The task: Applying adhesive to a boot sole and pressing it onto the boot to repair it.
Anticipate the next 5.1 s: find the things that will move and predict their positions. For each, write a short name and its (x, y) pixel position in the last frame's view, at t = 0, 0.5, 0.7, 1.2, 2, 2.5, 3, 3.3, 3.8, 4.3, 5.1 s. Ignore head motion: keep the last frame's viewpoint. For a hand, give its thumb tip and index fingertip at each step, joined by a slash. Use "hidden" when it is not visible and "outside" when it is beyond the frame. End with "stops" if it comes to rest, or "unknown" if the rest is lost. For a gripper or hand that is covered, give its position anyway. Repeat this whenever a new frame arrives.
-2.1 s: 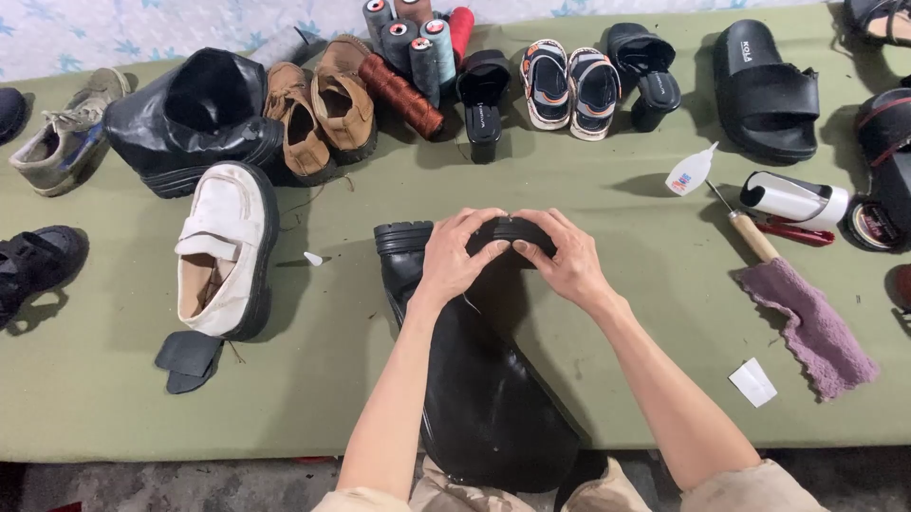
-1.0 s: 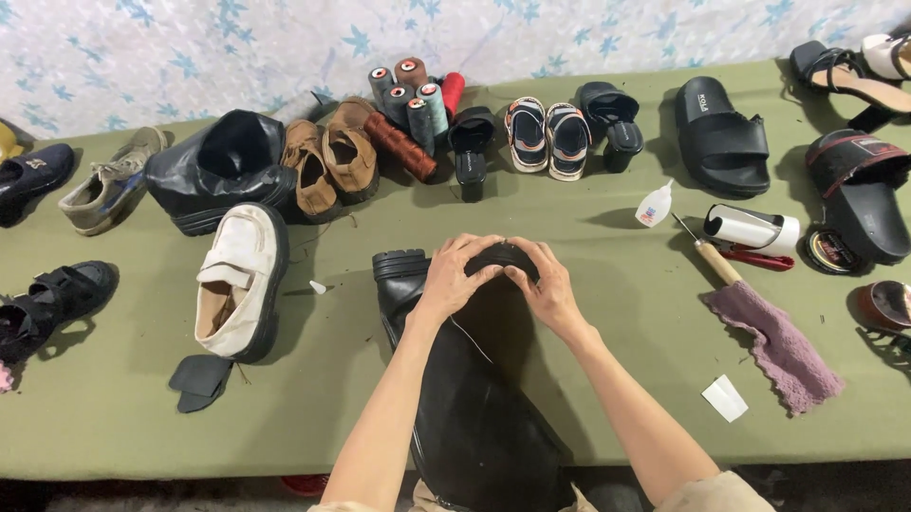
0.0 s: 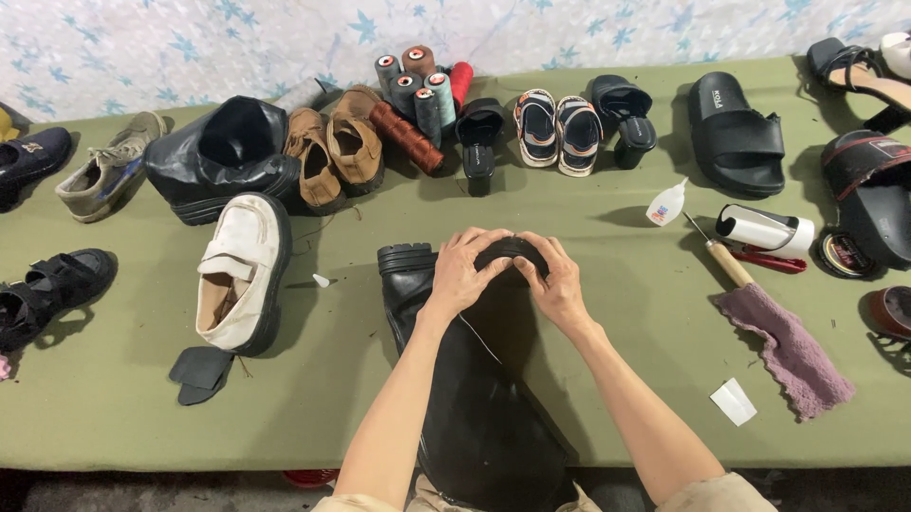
left hand: (508, 259)/(510, 235) (504, 268)/(506, 230) (497, 271)/(498, 234) (483, 282)/(496, 235) (481, 272)/(496, 238) (488, 275)/(498, 238) (488, 268)/(497, 237) (488, 267)/(498, 236) (489, 268)/(498, 236) (489, 262)/(496, 232) (491, 258)/(496, 229)
right hand: (517, 260)/(519, 237) (514, 263)/(519, 239) (507, 273)/(517, 241) (497, 272)/(500, 243) (494, 268)/(499, 243) (495, 267)/(500, 242) (495, 266)/(500, 241) (496, 264)/(500, 240) (495, 263)/(500, 239) (496, 260)/(501, 236) (502, 255)/(507, 233)

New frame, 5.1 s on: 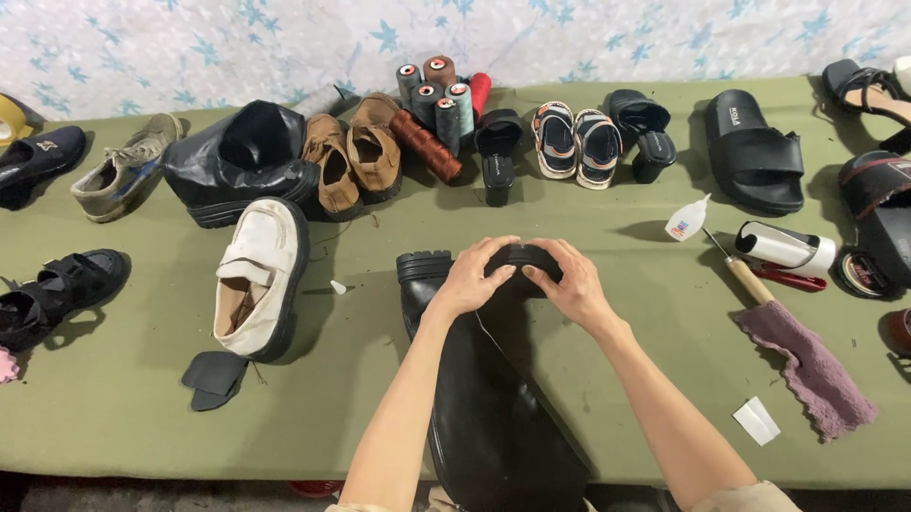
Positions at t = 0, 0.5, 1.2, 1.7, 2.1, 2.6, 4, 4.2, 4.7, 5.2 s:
left hand: (513, 269)/(518, 240) (522, 278)/(523, 243) (521, 273)/(523, 244) (520, 279)/(521, 249) (523, 286)/(523, 248) (521, 296)/(520, 246) (420, 302)/(394, 282) stops
right hand: (524, 266)/(529, 244) (533, 272)/(540, 251) (532, 271)/(540, 252) (529, 281)/(538, 254) (528, 285)/(539, 258) (529, 284)/(542, 260) stops

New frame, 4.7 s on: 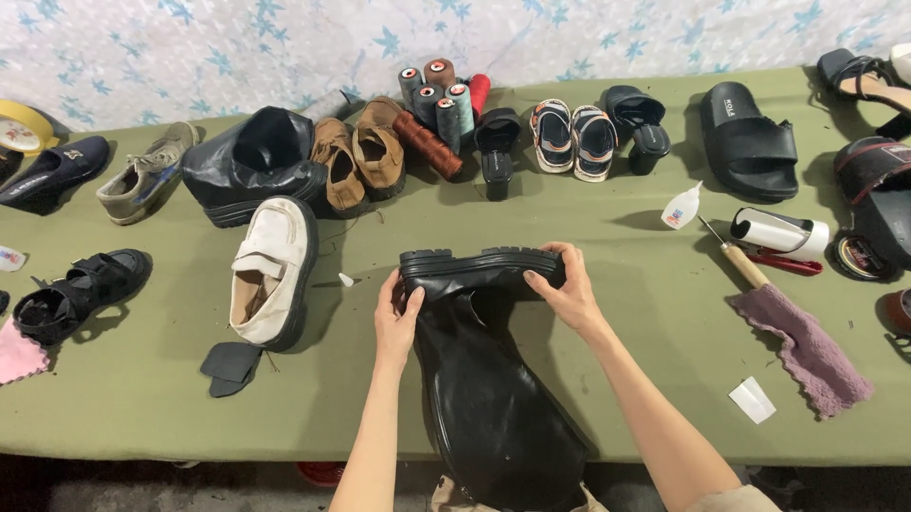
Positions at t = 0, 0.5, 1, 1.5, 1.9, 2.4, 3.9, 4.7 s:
small white glue bottle: (680, 209) (680, 209) (680, 209) (680, 209) (680, 209) (680, 209) (680, 209) (658, 219)
right hand: (528, 272)/(545, 252) (527, 276)/(545, 253) (529, 274)/(545, 253) (528, 285)/(568, 242) (548, 287)/(573, 256) (552, 277)/(576, 253) (659, 240)/(689, 212) (650, 221)/(663, 221)

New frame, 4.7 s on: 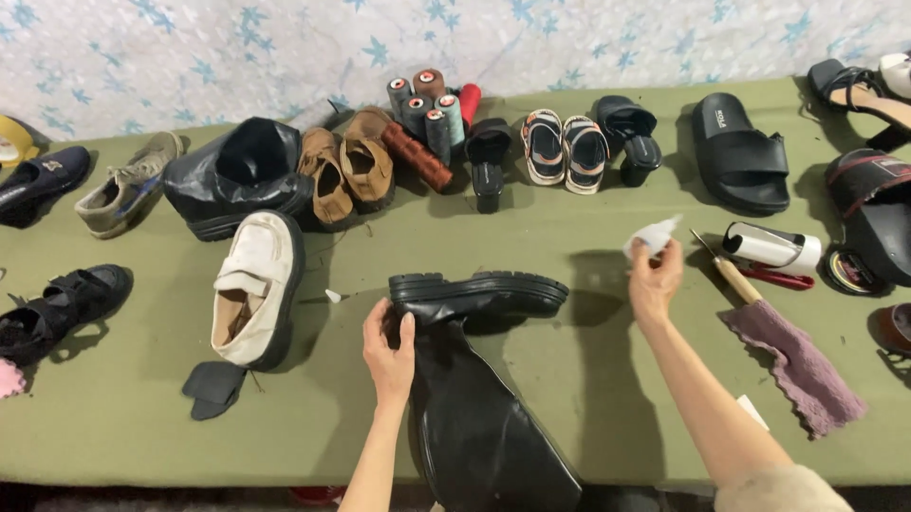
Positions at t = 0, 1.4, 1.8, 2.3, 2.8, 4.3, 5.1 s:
small white glue bottle: (651, 239) (534, 333) (537, 332) (541, 332) (545, 331) (563, 320) (595, 301)
left hand: (410, 317)/(386, 304) (513, 304)/(502, 272) (514, 306)/(502, 273) (514, 306)/(503, 272) (515, 306)/(503, 271) (516, 300)/(503, 266) (513, 285)/(502, 252)
right hand: (642, 240)/(655, 239) (526, 332)/(530, 340) (534, 318)/(525, 340) (538, 319)/(526, 339) (544, 316)/(531, 339) (560, 303)/(551, 328) (590, 316)/(592, 299)

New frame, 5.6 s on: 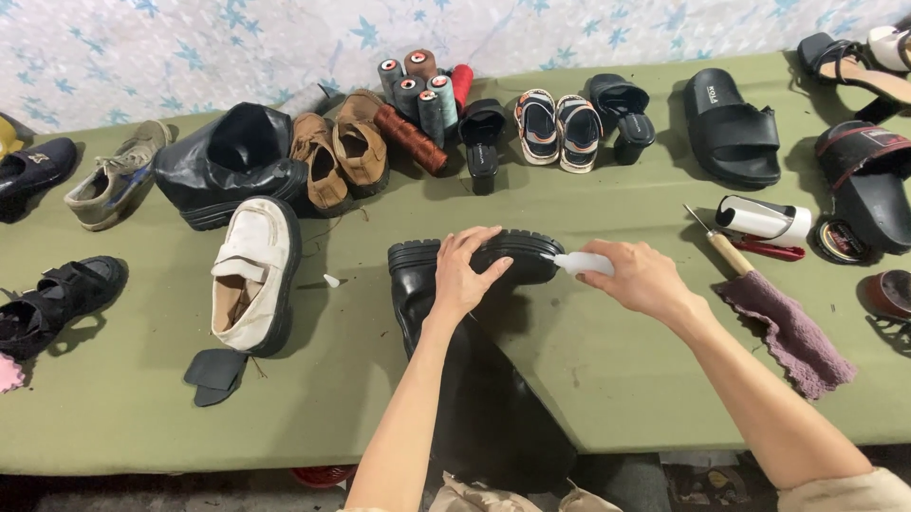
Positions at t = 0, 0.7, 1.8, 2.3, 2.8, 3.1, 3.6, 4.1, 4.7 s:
small white glue bottle: (587, 263) (586, 262) (573, 258) (573, 256) (568, 254) (565, 253) (561, 251) (563, 247) (555, 245)
right hand: (585, 277)/(582, 259) (584, 275)/(580, 262) (573, 268)/(570, 253) (573, 267)/(570, 249) (570, 265)/(565, 247) (568, 267)/(561, 248) (568, 261)/(564, 246) (571, 255)/(561, 236) (561, 255)/(553, 237)

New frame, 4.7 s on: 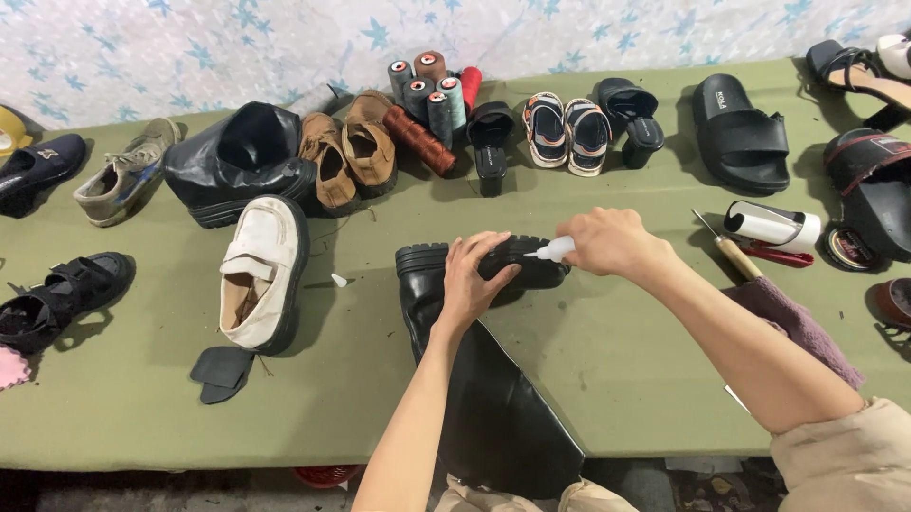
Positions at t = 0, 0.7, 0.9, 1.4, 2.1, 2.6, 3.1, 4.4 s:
small white glue bottle: (562, 247) (551, 249) (553, 243) (546, 248) (526, 251) (545, 251) (574, 269) (570, 262)
right hand: (568, 258)/(560, 240) (563, 255)/(570, 247) (562, 253)/(561, 238) (560, 253)/(561, 244) (554, 242)/(556, 248) (555, 255)/(564, 245) (572, 278)/(579, 274) (570, 270)/(585, 277)

